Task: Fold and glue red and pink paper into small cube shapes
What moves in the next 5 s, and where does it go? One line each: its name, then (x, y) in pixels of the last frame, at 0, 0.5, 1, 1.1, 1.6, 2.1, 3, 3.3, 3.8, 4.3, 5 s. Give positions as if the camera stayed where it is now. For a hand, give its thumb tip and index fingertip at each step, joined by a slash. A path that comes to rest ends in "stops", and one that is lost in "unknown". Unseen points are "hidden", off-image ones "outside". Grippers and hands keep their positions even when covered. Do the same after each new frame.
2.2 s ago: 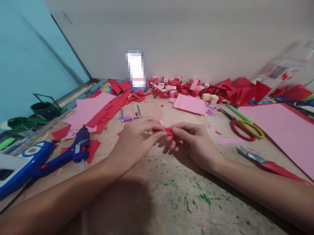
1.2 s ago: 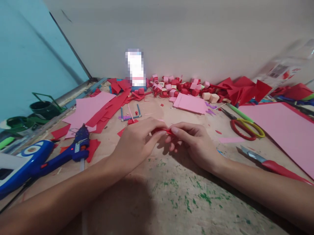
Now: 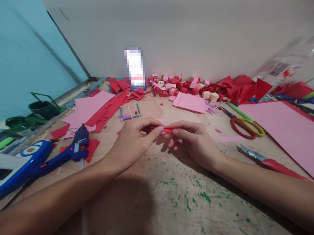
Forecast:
left hand: (163, 128)/(168, 131) (162, 131)/(169, 132) (164, 132)/(168, 129) (165, 133)/(168, 130) (165, 131)/(168, 132) (167, 136)/(171, 128) (164, 126)/(163, 122) (163, 126)/(161, 126) (166, 128)/(166, 131) (162, 125)/(161, 130) (165, 134)/(166, 143)
right hand: (170, 132)/(166, 129) (165, 134)/(164, 134) (163, 134)/(162, 133) (162, 135)/(162, 134) (169, 131)/(166, 130) (172, 130)/(170, 130) (167, 130)/(163, 129) (165, 131)/(163, 128) (164, 132)/(162, 131) (166, 128)/(162, 132) (163, 135)/(163, 140)

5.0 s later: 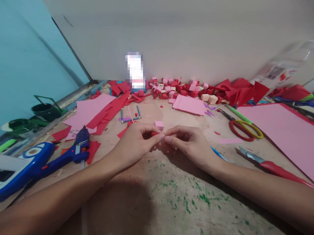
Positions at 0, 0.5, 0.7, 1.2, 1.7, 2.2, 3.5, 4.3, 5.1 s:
left hand: (165, 136)/(165, 145) (164, 135)/(165, 140) (163, 136)/(165, 144) (164, 132)/(164, 141) (162, 131)/(163, 138) (166, 135)/(166, 139) (168, 136)/(167, 139) (162, 124)/(161, 126) (162, 131)/(161, 131)
right hand: (162, 137)/(163, 142) (164, 136)/(164, 143) (164, 136)/(162, 143) (164, 137)/(160, 144) (163, 138)/(159, 144) (164, 137)/(163, 143) (165, 135)/(165, 141) stops

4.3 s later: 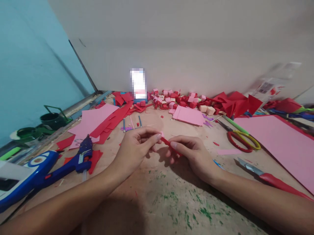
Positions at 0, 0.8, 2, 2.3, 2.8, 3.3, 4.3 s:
left hand: (163, 135)/(163, 137) (164, 142)/(162, 141) (167, 141)/(165, 148) (166, 141)/(164, 148) (167, 143)/(165, 148) (166, 144)/(164, 147) (164, 144)/(163, 149)

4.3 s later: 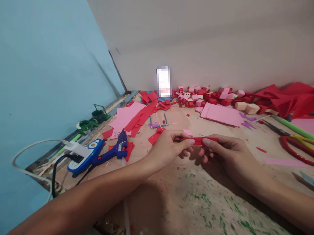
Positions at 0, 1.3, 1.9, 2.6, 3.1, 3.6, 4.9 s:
small folded red paper strip: (198, 141) (200, 141) (204, 139) (200, 150) (199, 155) (199, 158) (192, 145)
left hand: (195, 142)/(193, 146) (197, 144)/(195, 149) (200, 149)/(199, 156) (200, 148)/(200, 156) (199, 143)/(199, 152) (199, 143)/(199, 152) (191, 131)/(188, 137)
right hand: (201, 139)/(200, 151) (201, 138)/(199, 149) (203, 136)/(204, 148) (200, 141)/(203, 153) (195, 146)/(198, 155) (195, 150)/(198, 157) (195, 153)/(199, 162)

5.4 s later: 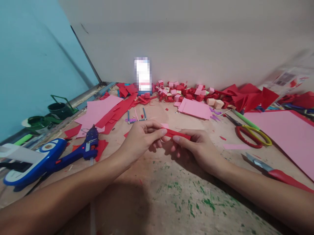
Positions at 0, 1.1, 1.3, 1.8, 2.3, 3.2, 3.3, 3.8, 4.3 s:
left hand: (170, 132)/(166, 134) (172, 136)/(169, 137) (173, 143)/(174, 133) (172, 137)/(173, 135) (172, 137)/(172, 139) (168, 134)/(169, 139) (169, 134)/(169, 139) (170, 135)/(170, 132) (169, 133)/(170, 136)
right hand: (170, 136)/(169, 144) (171, 135)/(170, 142) (172, 134)/(172, 142) (171, 135)/(170, 141) (169, 139)/(168, 144) (172, 136)/(171, 144) (171, 136)/(170, 142) (173, 134)/(171, 135) (170, 136)/(169, 137)

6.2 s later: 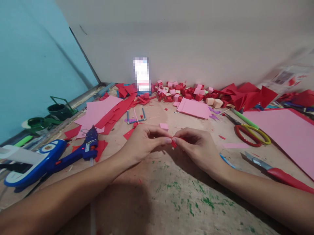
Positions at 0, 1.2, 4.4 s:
small folded red paper strip: (174, 143) (176, 150) (179, 149)
left hand: (173, 142)/(173, 142) (171, 152)/(174, 155) (171, 158)/(167, 160)
right hand: (173, 138)/(172, 144) (149, 77)/(143, 65) (144, 94)/(145, 89)

